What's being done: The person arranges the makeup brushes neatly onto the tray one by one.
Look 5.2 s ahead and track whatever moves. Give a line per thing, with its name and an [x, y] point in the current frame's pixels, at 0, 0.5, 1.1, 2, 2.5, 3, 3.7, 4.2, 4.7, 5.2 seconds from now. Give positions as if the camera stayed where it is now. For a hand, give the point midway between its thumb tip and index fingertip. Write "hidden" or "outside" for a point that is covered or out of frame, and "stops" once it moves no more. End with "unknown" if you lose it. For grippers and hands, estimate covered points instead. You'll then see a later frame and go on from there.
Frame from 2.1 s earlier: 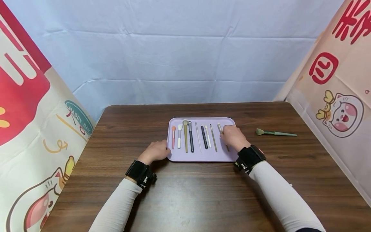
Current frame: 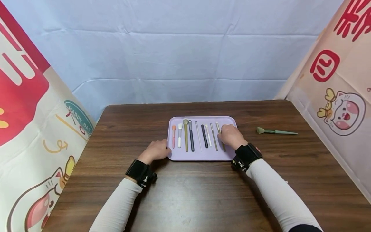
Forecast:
right hand: [226, 136] [227, 136] [235, 133] [256, 135] [266, 134] [275, 133] [281, 131] stops

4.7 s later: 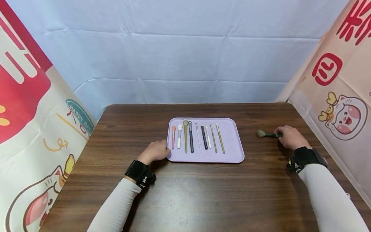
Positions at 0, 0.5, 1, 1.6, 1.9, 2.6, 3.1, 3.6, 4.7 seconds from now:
large green makeup brush: [277, 135] [277, 135] [276, 134] [272, 133] [268, 133] [259, 133] [252, 134] [247, 135] [233, 135]
right hand: [282, 135] [282, 135] [281, 136] [277, 134] [273, 134] [263, 134] [257, 134] [251, 134] [236, 134]

